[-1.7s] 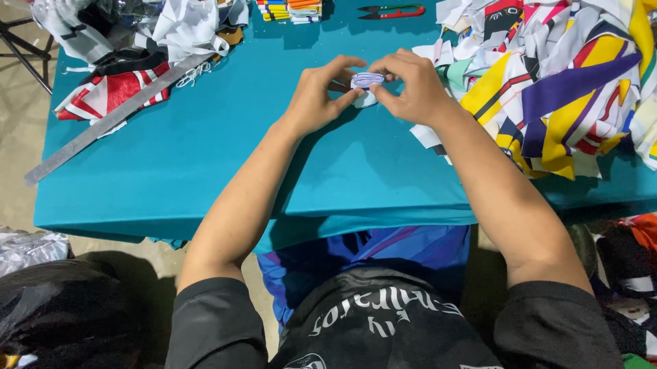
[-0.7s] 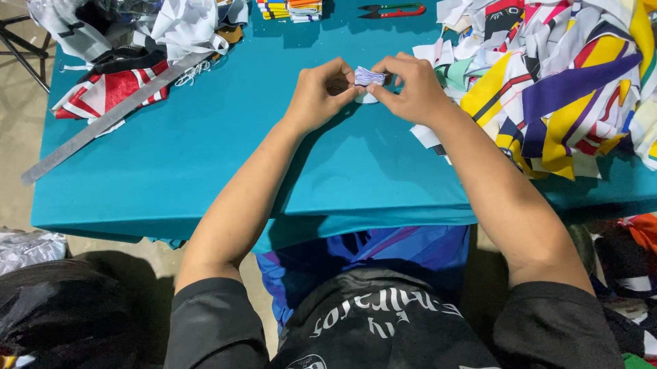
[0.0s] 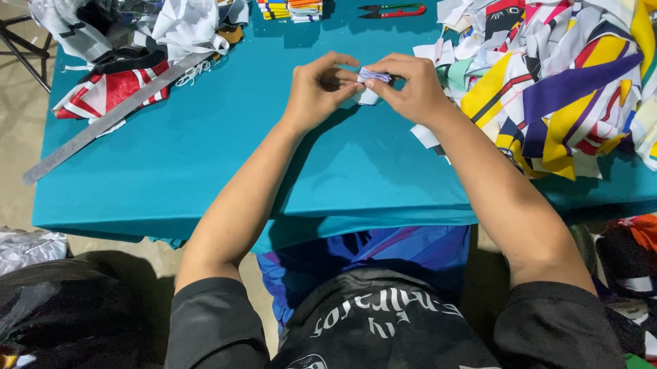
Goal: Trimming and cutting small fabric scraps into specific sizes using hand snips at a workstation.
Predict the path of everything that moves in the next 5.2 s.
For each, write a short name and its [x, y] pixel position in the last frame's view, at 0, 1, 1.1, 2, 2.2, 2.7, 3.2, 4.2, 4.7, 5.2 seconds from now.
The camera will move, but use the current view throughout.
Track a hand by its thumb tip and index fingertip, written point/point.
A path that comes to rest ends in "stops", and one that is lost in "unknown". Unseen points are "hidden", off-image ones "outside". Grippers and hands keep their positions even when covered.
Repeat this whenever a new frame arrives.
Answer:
folded white fabric with purple stripe: [372, 83] [369, 87] [370, 87] [361, 101] [363, 97] [364, 100] [356, 95] [327, 24] outside outside
left hand: [363, 86]/[358, 69] [363, 85]/[357, 79] [362, 84]/[358, 78] [359, 82]/[364, 84] [357, 78]/[363, 72] [362, 79]/[370, 72] [354, 75]/[357, 76] [313, 12]/[316, 12] [284, 12]/outside [294, 24]/outside
right hand: [365, 83]/[362, 69] [365, 85]/[363, 74] [367, 83]/[365, 71] [365, 88]/[364, 83] [366, 85]/[366, 80] [367, 88]/[367, 87] [365, 81]/[360, 77] [333, 7]/[331, 12] outside outside

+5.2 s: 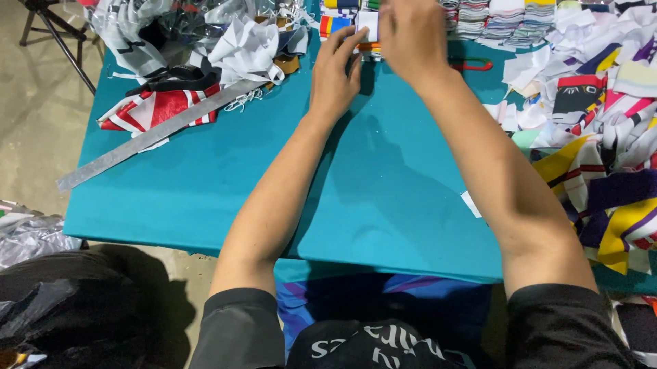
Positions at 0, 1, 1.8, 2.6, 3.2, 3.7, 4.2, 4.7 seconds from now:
red fabric strip with white ends: hidden hidden hidden [520, 133] [503, 113] [510, 118] [409, 148] [435, 151]
mint green fabric strip with black stripes: hidden hidden [535, 145] [452, 146] [540, 156] [555, 162] [541, 156] [549, 161]
left hand: [359, 53]/[363, 28] [368, 51]/[380, 42] [506, 125]/[510, 119] [426, 131]/[422, 129] [449, 115]/[450, 103] [480, 124]/[487, 125] [309, 168]/[307, 166] [366, 163]/[370, 161]
right hand: [373, 13]/[367, 4] [532, 115]/[529, 98] [559, 160]/[557, 164] [441, 143]/[439, 118] [536, 161]/[537, 141] [533, 155]/[543, 141] [530, 151]/[539, 142] [529, 150]/[544, 137]

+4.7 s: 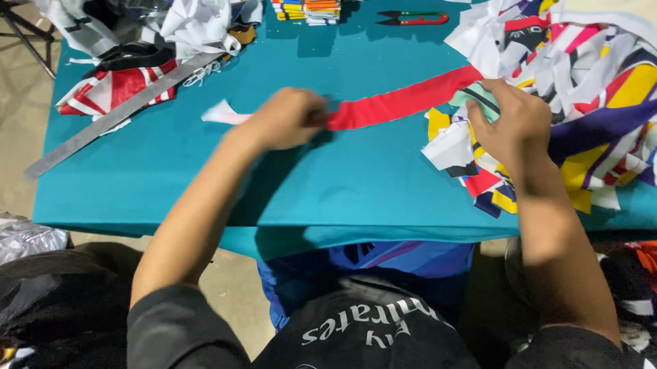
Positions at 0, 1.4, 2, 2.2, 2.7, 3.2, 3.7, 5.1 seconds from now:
red fabric strip with white ends: [380, 108] [352, 107] [362, 122] [370, 130] [361, 149] [358, 134] [361, 140] [372, 119]
mint green fabric strip with black stripes: [476, 99] [438, 135] stops
red and green thread snips: [415, 18] [415, 18] [415, 18] [415, 18] [415, 18] [402, 44] [419, 26] [419, 26]
left hand: [316, 126]/[320, 124] [312, 128]/[315, 89] [347, 153]/[361, 137] [365, 167]/[363, 144] [387, 99]/[375, 94] [365, 79]/[370, 66] [384, 88]/[384, 71] [382, 91]/[383, 67]
right hand: [470, 99]/[482, 84] [285, 122]/[269, 107] [466, 125]/[458, 120] [473, 153]/[462, 125] [411, 41]/[410, 7] [401, 47]/[408, 26] [395, 76]/[394, 77] [421, 49]/[419, 47]

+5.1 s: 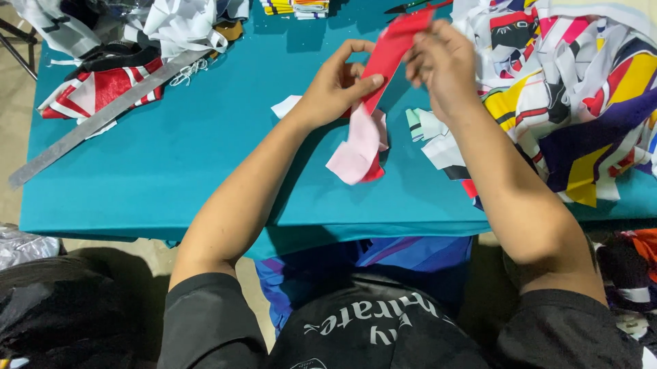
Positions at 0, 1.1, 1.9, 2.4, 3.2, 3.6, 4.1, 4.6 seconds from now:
red fabric strip with white ends: [368, 113] [372, 114] [363, 96] [360, 124] [370, 126] [369, 125] [367, 104] [367, 81]
left hand: [378, 83]/[378, 59] [204, 31]/[205, 49] [374, 125]/[366, 128] [357, 120]/[355, 96] [359, 143]/[369, 114] [364, 135]/[376, 123] [362, 63]/[358, 63] [341, 57]/[341, 60]
right hand: [416, 39]/[414, 36] [370, 95]/[395, 102] [459, 93]/[461, 84] [366, 137]/[375, 139] [388, 132]/[384, 135] [366, 153]/[368, 128] [370, 80]/[374, 82] [388, 86]/[378, 84]

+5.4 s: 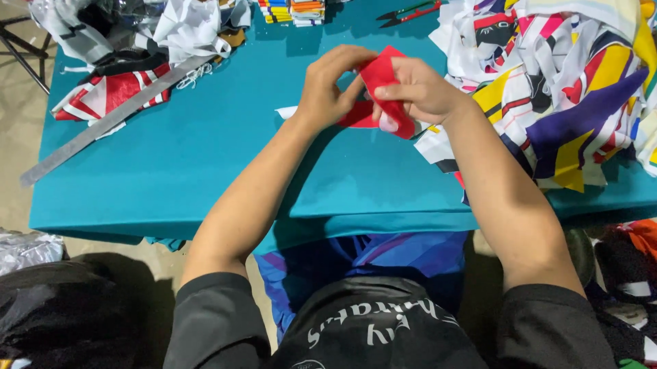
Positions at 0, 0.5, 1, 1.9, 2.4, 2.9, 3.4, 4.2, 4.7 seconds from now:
red fabric strip with white ends: [382, 90] [373, 77] [379, 83] [353, 58] [372, 98] [370, 96] [362, 85] [346, 94] [353, 92]
left hand: [369, 73]/[374, 46] [348, 57]/[338, 41] [346, 61]/[368, 46] [306, 34]/[306, 27] [355, 58]/[343, 37] [352, 63]/[341, 79] [358, 71]/[343, 40] [343, 59]/[343, 60] [373, 100]/[354, 89]
right hand: [379, 97]/[366, 79] [398, 78]/[383, 72] [385, 76]/[371, 50] [395, 69]/[381, 64] [372, 83]/[364, 91] [479, 41]/[455, 33] [410, 105]/[412, 82] [377, 68]/[379, 43] [374, 100]/[379, 92]

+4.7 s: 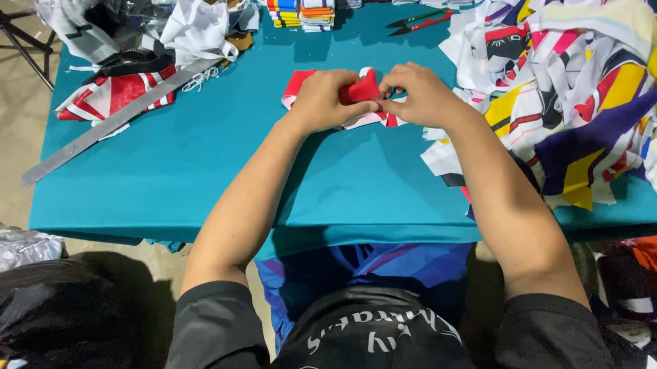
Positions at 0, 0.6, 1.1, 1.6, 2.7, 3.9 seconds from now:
red fabric strip with white ends: [356, 97] [357, 78] [358, 75] [361, 93] [358, 84] [351, 84]
left hand: [376, 107]/[358, 94] [353, 72]/[345, 86] [336, 61]/[340, 70] [353, 88]/[344, 94] [333, 73]/[333, 68] [328, 71]/[327, 71]
right hand: [378, 106]/[382, 98] [379, 97]/[375, 89] [394, 73]/[391, 83] [411, 85]/[409, 96] [416, 58]/[405, 64] [398, 66]/[400, 62]

